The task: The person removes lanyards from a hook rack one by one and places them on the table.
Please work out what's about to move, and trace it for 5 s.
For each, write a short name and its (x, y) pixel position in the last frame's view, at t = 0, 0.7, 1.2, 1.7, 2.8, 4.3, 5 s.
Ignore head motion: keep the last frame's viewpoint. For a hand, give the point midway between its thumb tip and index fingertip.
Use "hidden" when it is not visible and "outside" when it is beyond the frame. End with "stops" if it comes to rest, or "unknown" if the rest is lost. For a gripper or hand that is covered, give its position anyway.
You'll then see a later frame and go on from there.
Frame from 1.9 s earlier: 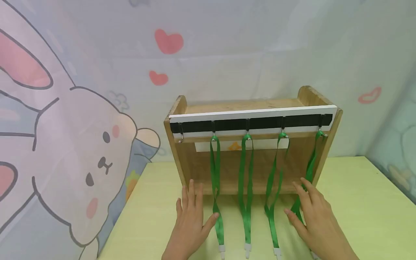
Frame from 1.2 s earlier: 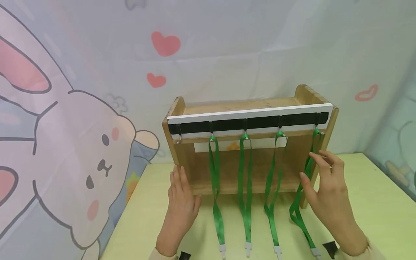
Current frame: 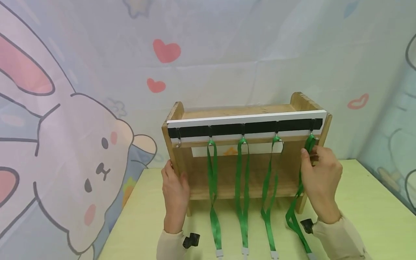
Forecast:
green lanyard: (298, 195) (302, 197) (299, 199) (296, 208) (292, 221) (291, 229) (284, 226)
right hand: (299, 149) (307, 151) (299, 161) (291, 173) (280, 199) (282, 211) (281, 197)

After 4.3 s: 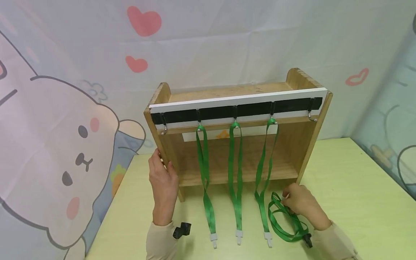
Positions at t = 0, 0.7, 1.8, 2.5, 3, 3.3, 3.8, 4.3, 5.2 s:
green lanyard: (286, 219) (280, 225) stops
green lanyard: (263, 182) (263, 182) (263, 182) (260, 182) (262, 184) (263, 186) (260, 191) (259, 195) (259, 208)
right hand: (276, 195) (275, 182) (269, 137) (263, 134) (267, 134) (267, 139) (264, 146) (259, 160) (252, 177)

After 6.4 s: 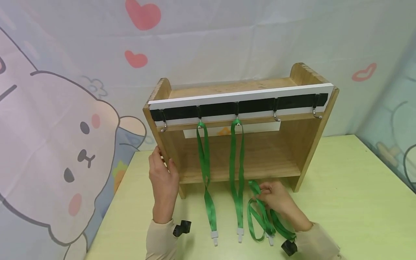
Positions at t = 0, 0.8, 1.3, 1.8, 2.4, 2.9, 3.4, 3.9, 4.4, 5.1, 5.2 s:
green lanyard: (260, 214) (255, 217) (255, 216) (242, 230) stops
green lanyard: (237, 181) (237, 181) (237, 181) (237, 181) (237, 181) (237, 181) (234, 181) (235, 183) (234, 190) (232, 199) (232, 200)
right hand: (253, 188) (252, 194) (254, 193) (249, 183) (244, 153) (237, 146) (228, 151) (231, 153) (230, 165) (226, 187) (226, 189)

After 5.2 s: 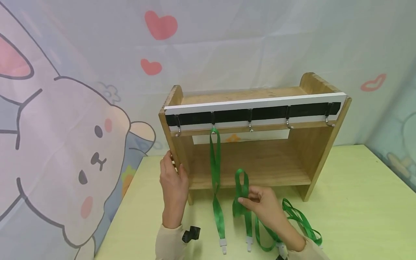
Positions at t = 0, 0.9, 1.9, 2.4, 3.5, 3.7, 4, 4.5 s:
green lanyard: (242, 207) (240, 218) (239, 219) (234, 224) stops
right hand: (236, 195) (241, 211) (241, 205) (241, 199) (215, 163) (213, 162) (208, 159) (209, 154)

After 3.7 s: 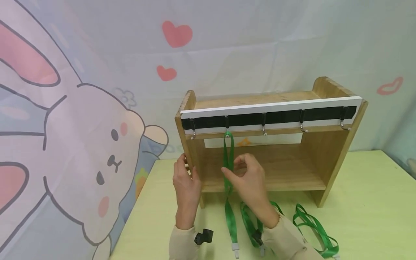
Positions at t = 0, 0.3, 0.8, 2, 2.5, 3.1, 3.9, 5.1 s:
green lanyard: (229, 193) (229, 193) (227, 192) (230, 193) (232, 193) (231, 200) (229, 210) (223, 222)
right hand: (225, 165) (221, 162) (222, 157) (226, 154) (224, 155) (227, 167) (224, 184) (217, 206)

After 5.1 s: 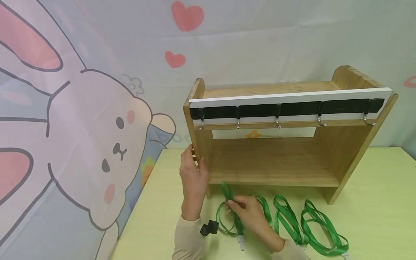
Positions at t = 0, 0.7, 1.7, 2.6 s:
right hand: (224, 199) (226, 210) (227, 213) (231, 204)

